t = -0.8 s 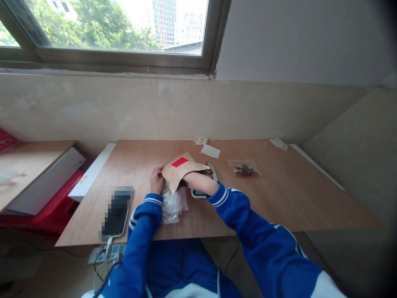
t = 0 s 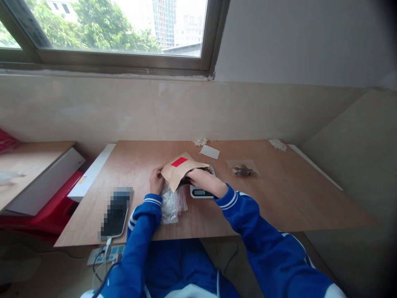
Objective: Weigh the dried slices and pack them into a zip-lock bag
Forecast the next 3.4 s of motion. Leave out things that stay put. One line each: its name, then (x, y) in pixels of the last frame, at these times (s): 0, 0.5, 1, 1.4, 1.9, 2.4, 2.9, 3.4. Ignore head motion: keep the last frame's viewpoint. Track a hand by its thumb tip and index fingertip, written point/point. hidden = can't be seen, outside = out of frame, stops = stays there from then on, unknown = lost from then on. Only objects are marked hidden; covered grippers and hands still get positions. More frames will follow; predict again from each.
kraft paper pouch with red label: (181, 170) (179, 167) (180, 166) (180, 162) (180, 162) (179, 162) (179, 161) (174, 151)
handful of dried slices: hidden (188, 176) (218, 174) (207, 176) (206, 176) stops
right hand: (188, 178)/(178, 178) (189, 175)/(183, 176) (217, 168)/(216, 171) (205, 176)/(205, 174) (207, 173)/(205, 172) (214, 174)/(210, 175) (214, 172)/(209, 174) (211, 177)/(206, 176)

